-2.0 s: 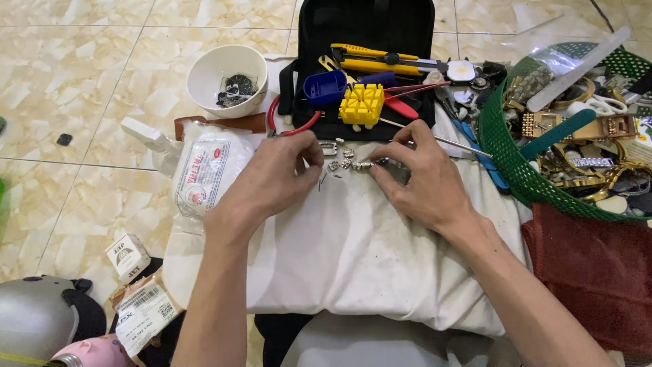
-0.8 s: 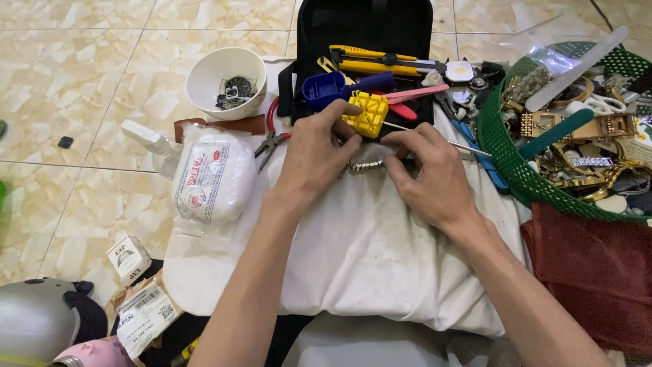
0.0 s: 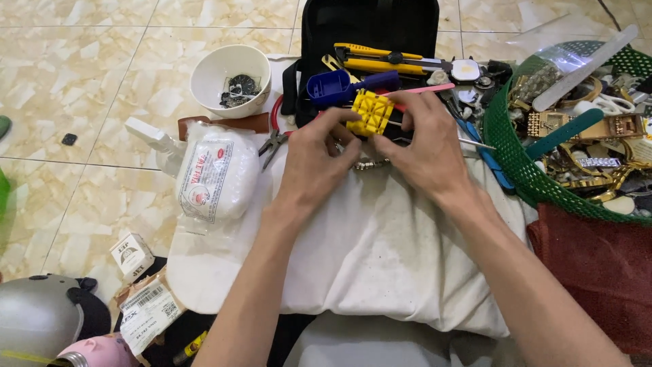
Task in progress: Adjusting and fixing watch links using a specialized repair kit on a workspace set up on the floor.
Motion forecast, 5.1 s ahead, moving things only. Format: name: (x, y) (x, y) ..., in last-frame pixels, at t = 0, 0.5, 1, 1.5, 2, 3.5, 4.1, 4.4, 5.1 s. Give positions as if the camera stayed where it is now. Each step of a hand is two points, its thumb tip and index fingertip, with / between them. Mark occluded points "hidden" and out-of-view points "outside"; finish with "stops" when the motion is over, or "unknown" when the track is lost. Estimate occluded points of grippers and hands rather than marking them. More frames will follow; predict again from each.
yellow watch band holder block: (370, 113) (411, 73) (377, 93) stops
left hand: (353, 148)/(362, 123) (349, 140)/(344, 111) (345, 133)/(348, 126) (343, 140)/(347, 127) (364, 146)/(370, 134) (367, 145)/(368, 134) (358, 155)/(359, 156) (359, 160)/(360, 159) (363, 155)/(362, 151)
right hand: (373, 143)/(389, 99) (447, 76)/(400, 104) (376, 123)/(410, 68) (390, 177)/(384, 153) (374, 153)/(367, 141) (368, 147)/(364, 146) (378, 175)/(375, 158) (375, 175)/(375, 159) (372, 160)/(370, 155)

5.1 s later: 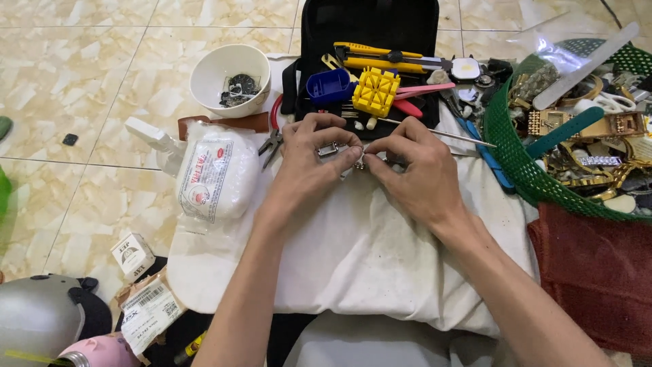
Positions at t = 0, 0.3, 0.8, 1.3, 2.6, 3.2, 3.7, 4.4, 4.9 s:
small watchmaker's hammer: (436, 131) (436, 131) (436, 131) (436, 131) (436, 131) (436, 131) (427, 129) (418, 146) (417, 157)
left hand: (361, 153)/(359, 149) (359, 159)/(359, 153) (360, 171)/(360, 160) (361, 172)/(360, 162) stops
right hand: (370, 158)/(368, 153) (372, 155)/(372, 151) (369, 163)/(372, 159) (370, 162)/(373, 159) (377, 169)/(365, 162) (398, 165)/(391, 152) (430, 144)/(432, 131) (424, 148)/(416, 146) (410, 150)/(408, 155)

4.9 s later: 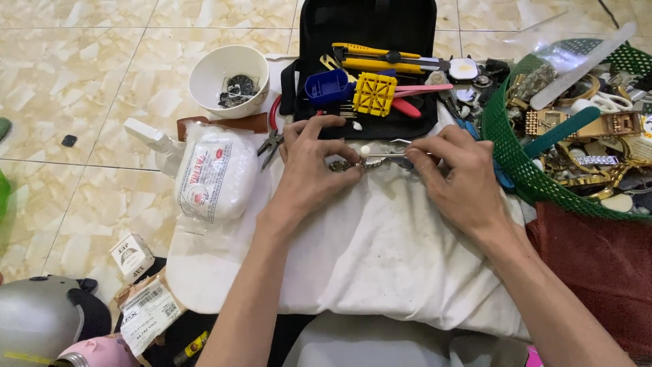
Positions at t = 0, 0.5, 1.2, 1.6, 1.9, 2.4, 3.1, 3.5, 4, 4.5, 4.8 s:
small watchmaker's hammer: (418, 155) (415, 157) (414, 155) (420, 151) (422, 150) (417, 155) (435, 142) (454, 145) stops
silver metal link watch band: (378, 163) (376, 163) (377, 162) (378, 161) (378, 160) (378, 162) (379, 153) (373, 152) (376, 155) (378, 149) (380, 144)
silver watch clasp piece: hidden hidden hidden hidden hidden hidden hidden (327, 150) (330, 145) (346, 142) (361, 142)
left hand: (361, 173)/(358, 165) (360, 175)/(359, 166) (360, 175)/(357, 166) (359, 175)/(358, 166) (360, 175)/(359, 166) (359, 175)/(358, 166) (364, 169)/(364, 161) (361, 162)/(358, 152) (331, 154)/(325, 139) (345, 153)/(345, 145) (365, 153)/(356, 147)
right hand: (410, 149)/(408, 154) (407, 150)/(406, 154) (408, 150)/(406, 154) (415, 145)/(413, 150) (417, 140)/(417, 148) (414, 147)/(415, 151) (387, 163)/(380, 138) (374, 152)/(371, 151) (378, 154)/(373, 150) (383, 150)/(378, 145) (389, 145)/(381, 141)

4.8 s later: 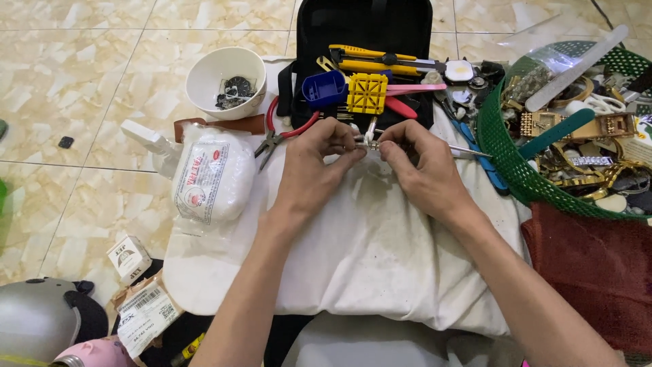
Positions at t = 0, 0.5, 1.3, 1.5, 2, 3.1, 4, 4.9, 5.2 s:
silver metal link watch band: (376, 146) (377, 145) (371, 150) (369, 152) (369, 151) (381, 159) (379, 163) (384, 165) (385, 165)
silver watch clasp piece: (358, 144) (358, 148) (358, 152) (357, 153) (357, 153) (360, 155) (358, 160) stops
left hand: (362, 155)/(353, 149) (370, 161)/(361, 130) (370, 166)/(367, 144) (368, 167)/(367, 146) (361, 160)/(365, 141) (317, 144)/(333, 128) (323, 171)/(322, 172) (324, 169)/(317, 168) (323, 154)/(327, 150)
right hand: (385, 146)/(377, 143) (385, 143)/(378, 143) (378, 148)/(370, 148) (377, 148)/(370, 148) (377, 153)/(373, 151) (369, 165)/(369, 157) (364, 170)/(363, 160) (368, 170)/(367, 161) (370, 172)/(367, 162)

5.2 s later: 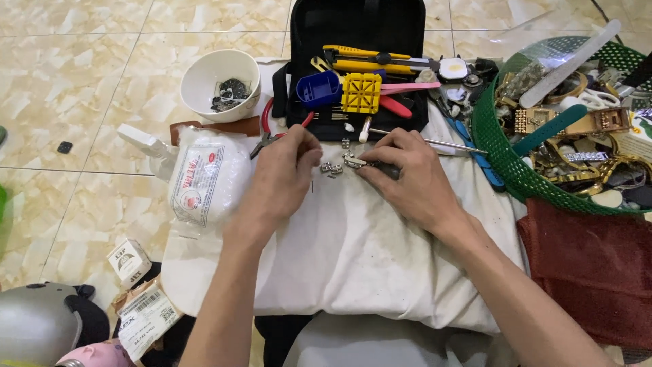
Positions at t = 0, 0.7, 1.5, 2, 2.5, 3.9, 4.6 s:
left hand: (316, 155)/(320, 151) (359, 154)/(369, 125) (364, 173)/(372, 139) stops
right hand: (364, 172)/(360, 162) (374, 155)/(366, 141) (388, 162)/(389, 161) (380, 153)/(371, 147) (387, 154)/(369, 156) (375, 158)/(367, 154) (374, 159)/(364, 154)

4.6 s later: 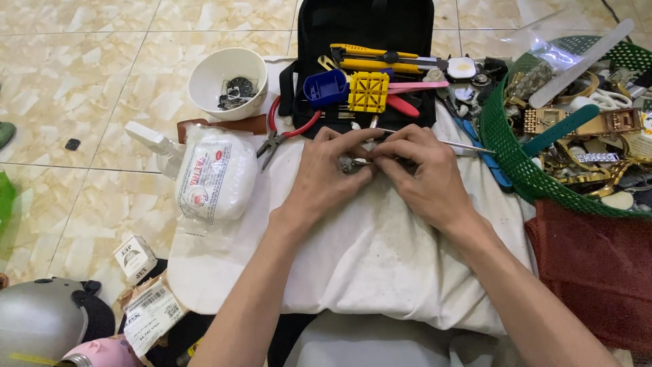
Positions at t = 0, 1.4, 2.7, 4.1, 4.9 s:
left hand: (374, 170)/(380, 134) (373, 170)/(383, 131) (371, 171)/(369, 159) (374, 171)/(376, 140) (373, 170)/(374, 137)

